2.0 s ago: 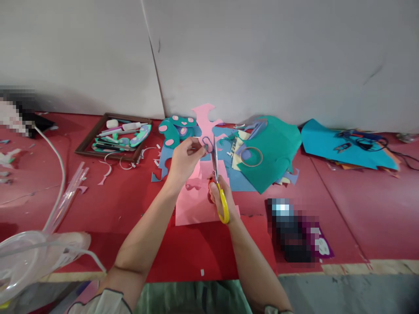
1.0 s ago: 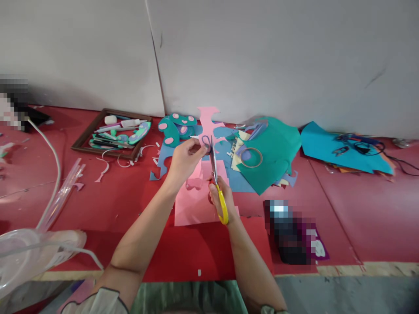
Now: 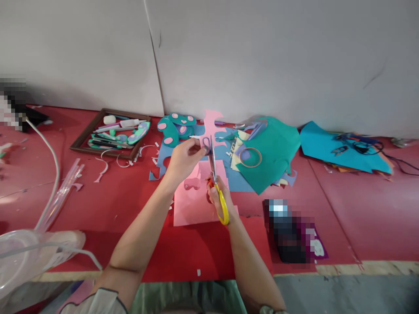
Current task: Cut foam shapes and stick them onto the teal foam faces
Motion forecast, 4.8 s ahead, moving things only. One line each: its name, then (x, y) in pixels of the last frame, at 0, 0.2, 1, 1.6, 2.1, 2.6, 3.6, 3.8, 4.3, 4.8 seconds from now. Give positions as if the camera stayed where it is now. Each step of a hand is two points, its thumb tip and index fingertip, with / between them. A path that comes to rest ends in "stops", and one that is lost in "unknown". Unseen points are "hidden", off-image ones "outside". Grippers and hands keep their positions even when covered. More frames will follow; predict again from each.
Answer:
irregular pink foam scrap: (213, 123) (218, 127) (217, 127) (219, 128) (228, 134) (230, 138) (229, 142) (229, 143) (229, 160) (230, 161)

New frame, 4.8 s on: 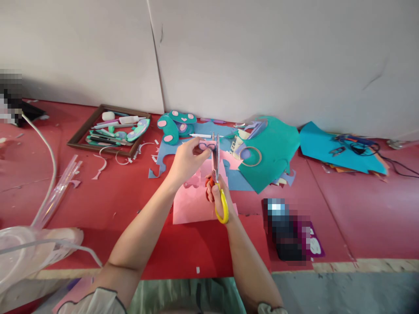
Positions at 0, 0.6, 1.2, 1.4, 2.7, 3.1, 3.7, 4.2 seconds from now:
irregular pink foam scrap: (230, 160) (231, 159) (230, 162) (225, 166) hidden hidden hidden hidden
left hand: (208, 150)/(203, 155) (208, 151)/(203, 155) (208, 152)/(202, 156) (209, 150)/(206, 153) (203, 147)/(203, 147) stops

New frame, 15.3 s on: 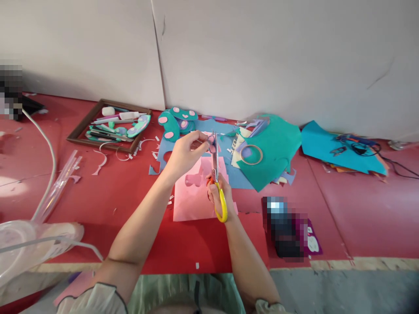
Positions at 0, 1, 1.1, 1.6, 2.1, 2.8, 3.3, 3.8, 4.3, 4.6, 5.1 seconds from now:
scissors with yellow and red handles: (217, 178) (217, 177) (216, 178) (216, 178) (215, 178) (214, 178) (215, 179) (216, 179) (259, 186) (256, 184) (253, 183)
small pink bow-shaped foam cutout: (211, 143) (212, 143) (211, 143) (209, 143) (211, 146) (208, 146) (206, 146) (204, 144) (205, 134) stops
large pink foam sheet with cutouts: (197, 193) (197, 193) (197, 193) (197, 193) (197, 193) (197, 193) (197, 193) (197, 193) (203, 186) (201, 186) (199, 187)
left hand: (207, 145)/(208, 147) (208, 145)/(208, 146) (207, 146)/(209, 146) (205, 143)/(207, 144) (206, 147)/(208, 149) (204, 146)/(205, 150) (204, 146)/(205, 149) (203, 143)/(203, 146) (204, 136)/(202, 137) (204, 134)/(203, 137) (203, 132)/(203, 136)
right hand: (208, 183)/(206, 182) (208, 182)/(206, 182) (207, 182)/(207, 182) (207, 182)/(206, 183) (208, 186)/(204, 180) (208, 183)/(204, 182) (207, 183)/(205, 183) (206, 183)/(207, 184) (244, 173)/(248, 173) (243, 174)/(243, 173) (238, 173)/(240, 172)

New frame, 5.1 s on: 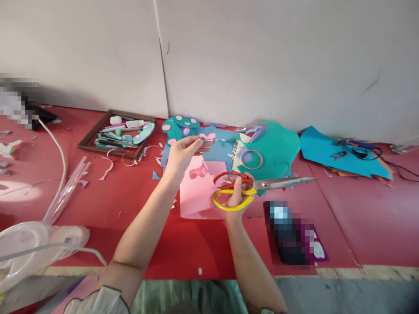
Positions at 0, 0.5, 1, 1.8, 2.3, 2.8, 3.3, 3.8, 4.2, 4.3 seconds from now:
scissors with yellow and red handles: (254, 186) (249, 184) (245, 182) (232, 177) stops
small pink bow-shaped foam cutout: (208, 137) (209, 137) (211, 150) (209, 144) (213, 138) (213, 140) (218, 137) (211, 142) stops
left hand: (205, 138)/(205, 141) (206, 139)/(206, 141) (209, 153)/(210, 155) (204, 148)/(207, 147) (207, 141)/(210, 142) (207, 143)/(211, 143) (205, 142)/(207, 138) (207, 146)/(207, 142) stops

